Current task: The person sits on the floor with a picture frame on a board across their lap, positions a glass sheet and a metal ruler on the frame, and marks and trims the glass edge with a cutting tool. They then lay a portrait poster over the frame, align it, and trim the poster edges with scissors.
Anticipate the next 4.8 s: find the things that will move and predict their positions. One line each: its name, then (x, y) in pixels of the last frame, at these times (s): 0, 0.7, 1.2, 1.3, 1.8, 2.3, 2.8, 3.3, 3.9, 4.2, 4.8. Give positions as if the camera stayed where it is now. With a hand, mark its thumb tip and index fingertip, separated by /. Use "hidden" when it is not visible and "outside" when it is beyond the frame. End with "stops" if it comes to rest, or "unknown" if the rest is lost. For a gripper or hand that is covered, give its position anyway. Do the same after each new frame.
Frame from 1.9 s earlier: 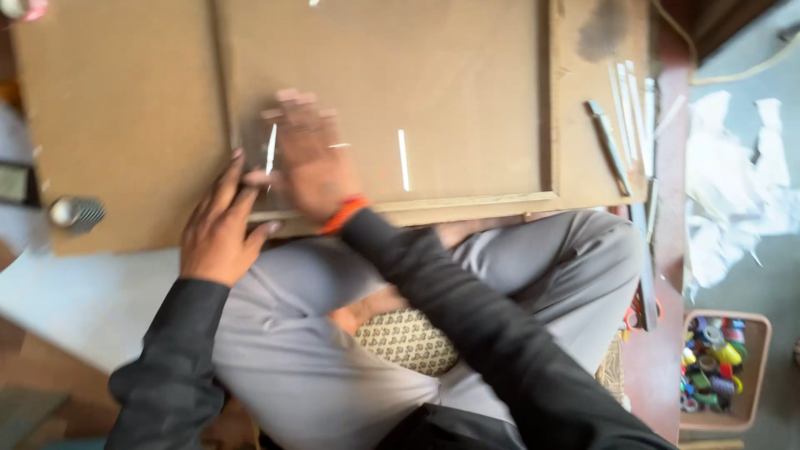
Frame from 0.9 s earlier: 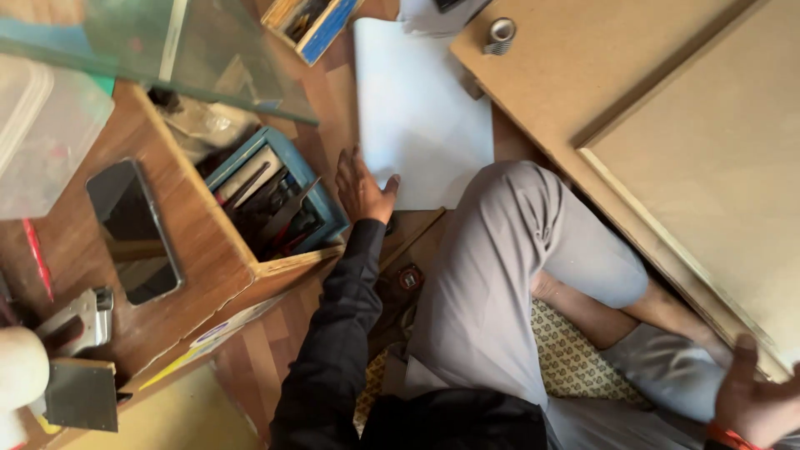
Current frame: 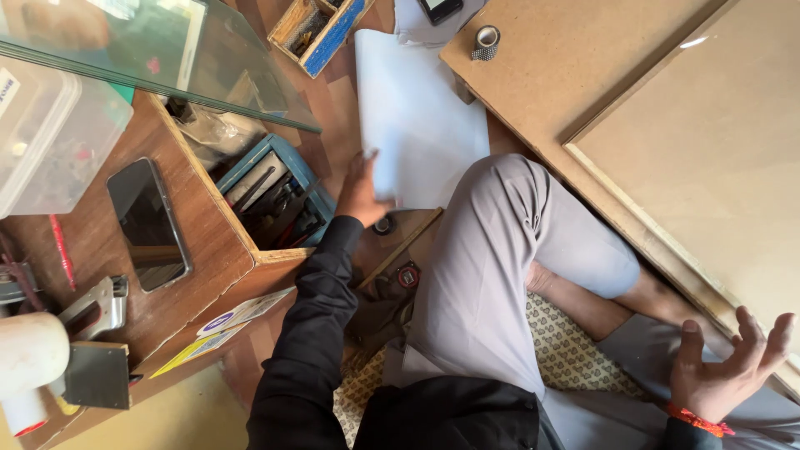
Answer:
portrait poster with light blue border: (419, 119) (395, 124) (366, 123) (352, 123) (442, 159) outside outside outside outside (791, 184) outside
left hand: (388, 189)/(374, 144) (320, 122)/(326, 110) unknown
right hand: (688, 321)/(741, 313) (696, 333)/(740, 330) (611, 339)/(702, 285) (485, 323)/(623, 233) (766, 192)/outside outside outside outside outside outside outside

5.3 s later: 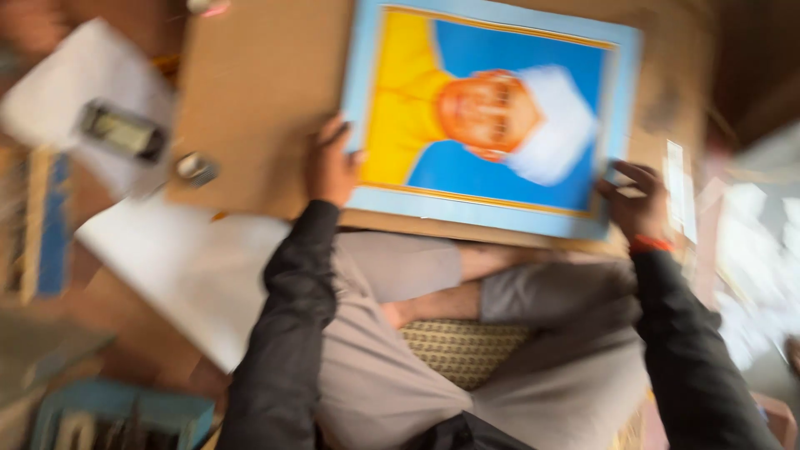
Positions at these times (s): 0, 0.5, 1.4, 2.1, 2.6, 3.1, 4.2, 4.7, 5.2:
portrait poster with light blue border: (488, 115) (486, 124) (484, 123) (507, 126) (500, 127) (489, 142) (474, 138) (462, 150) (468, 147)
orange-handled scissors: (655, 369) (655, 369) (655, 369) (655, 369) (655, 369) (665, 360) (557, 348) (546, 341) (542, 339)
long dark ruler: hidden (731, 281) (731, 281) (732, 295) (701, 315) (708, 295) stops
left hand: (363, 150)/(353, 121) (354, 157)/(349, 126) (529, 56)/(546, 17) (530, 177)/(535, 126) (479, 242)/(482, 182) (427, 230)/(439, 219) (542, 267)/(544, 265) (539, 273)/(541, 272) (540, 273)/(541, 272)
right hand: (590, 175)/(608, 155) (599, 183)/(613, 159) (681, 380)/(689, 374) (674, 408)/(681, 401) (668, 389)/(701, 365) (678, 380)/(678, 357) (573, 376)/(557, 342) (547, 356)/(553, 325) (541, 356)/(548, 325)

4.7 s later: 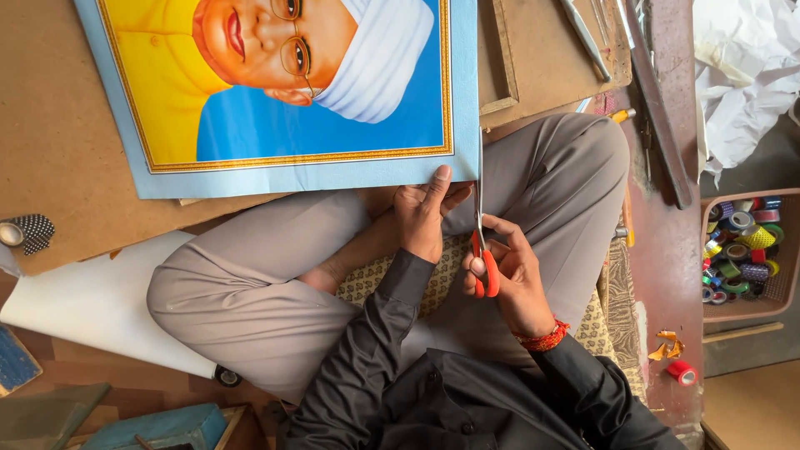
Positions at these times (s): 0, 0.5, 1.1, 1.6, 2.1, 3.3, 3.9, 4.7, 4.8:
portrait poster with light blue border: (285, 60) (291, 52) (272, 38) (274, 35) (274, 33) (272, 58) (261, 72) (242, 72) (242, 72)
orange-handled scissors: (481, 238) (479, 235) (471, 185) (470, 190) (469, 193) (467, 163) (467, 130) (464, 87) (462, 88)
left hand: (445, 169)/(453, 164) (445, 170)/(452, 164) (434, 172)/(443, 167) (434, 170)/(443, 163) (431, 176)/(438, 169) (424, 209)/(431, 197) (421, 224)/(426, 207) (414, 226)/(424, 213) (415, 226)/(425, 215)
right hand: (474, 261)/(482, 219) (469, 263)/(479, 219) (471, 207)/(471, 181) (463, 210)/(470, 182) (459, 210)/(468, 182) (454, 173)/(465, 151) (454, 139)/(468, 118) (454, 99)/(469, 80) (453, 103)/(469, 80)

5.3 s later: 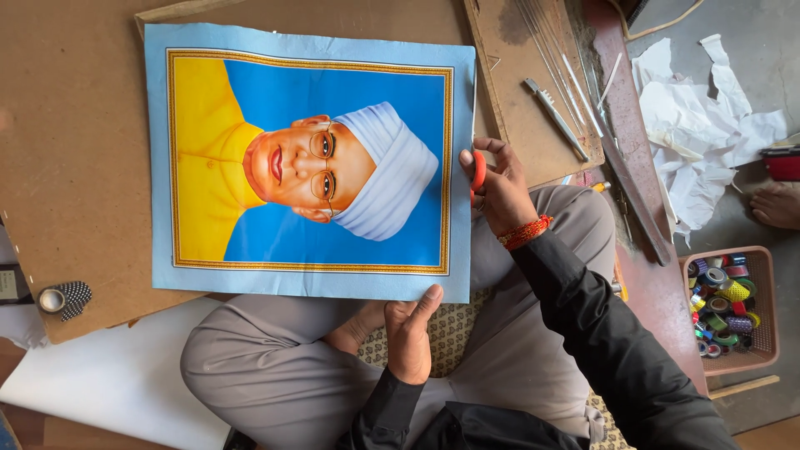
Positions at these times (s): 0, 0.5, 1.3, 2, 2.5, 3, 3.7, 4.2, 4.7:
portrait poster with light blue border: (310, 162) (311, 166) (388, 170) (388, 170) (388, 170) (340, 172) (345, 120) (342, 112) (332, 113)
orange-handled scissors: (475, 148) (477, 135) (586, 220) (549, 384) (529, 400) stops
thin light blue paper strip: hidden hidden (421, 222) (682, 347) stops
left hand: (434, 291)/(444, 278) (430, 295)/(440, 282) (473, 276)/(461, 255) (692, 376)/(741, 359) (522, 257)/(518, 235) unknown
right hand: (463, 154)/(475, 143) (463, 140)/(474, 133) (569, 248)/(586, 217) (561, 411)/(558, 394) (519, 351)/(512, 330) (455, 236)/(471, 186) (500, 155)/(510, 134) (501, 147)/(510, 129) (502, 139)/(505, 121)

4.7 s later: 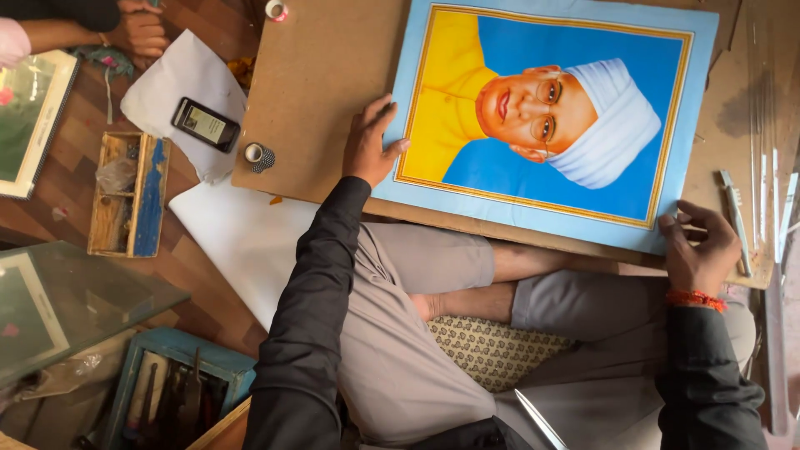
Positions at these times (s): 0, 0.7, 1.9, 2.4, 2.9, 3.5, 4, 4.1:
portrait poster with light blue border: (544, 115) (538, 127) (585, 105) (722, 172) (590, 165) (525, 181) (493, 183) (496, 185)
orange-handled scissors: (542, 423) (542, 423) hidden hidden hidden outside (589, 398) (576, 393)
left hand: (409, 138)/(397, 98) (401, 145)/(394, 110) (565, 93)/(583, 28) unknown
right hand: (666, 216)/(679, 202) (667, 223)/(681, 207) (661, 224)/(679, 208) (658, 260)/(696, 238) outside outside (592, 433)/(583, 391) (579, 427)/(571, 387)

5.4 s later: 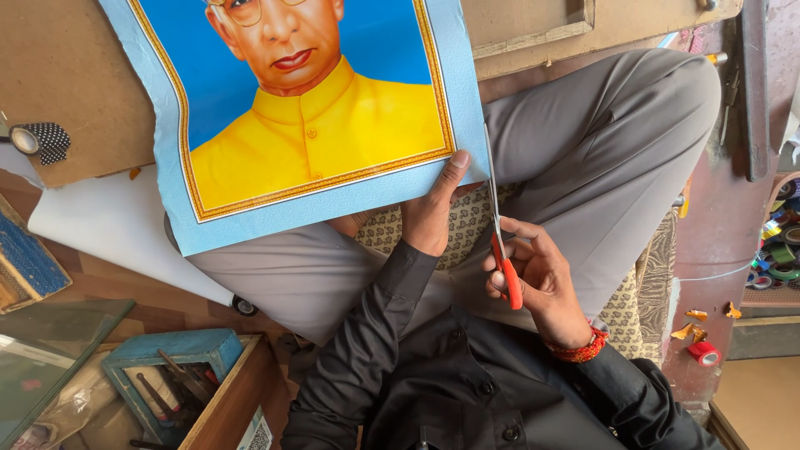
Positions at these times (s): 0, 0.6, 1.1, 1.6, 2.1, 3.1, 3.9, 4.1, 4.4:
portrait poster with light blue border: (300, 81) (297, 77) (297, 79) (299, 84) (297, 84) (268, 42) (265, 34) (270, 39) (269, 61)
orange-handled scissors: (499, 238) (497, 235) (500, 235) (493, 210) (488, 213) (461, 134) (455, 143) (459, 125) (458, 128)
left hand: (460, 158)/(456, 140) (461, 157)/(457, 142) (459, 159)/(455, 144) (457, 174)/(456, 165) (456, 176)/(452, 161) (421, 158)/(428, 151) (416, 159)/(423, 150) (418, 176)/(422, 163) (415, 189)/(421, 176)
right hand: (494, 277)/(498, 220) (492, 275)/(495, 221) (499, 271)/(499, 226) (491, 242)/(491, 201) (486, 245)/(489, 203) (457, 156)/(460, 121) (447, 165)/(453, 125) (451, 147)/(457, 109) (459, 147)/(457, 117)

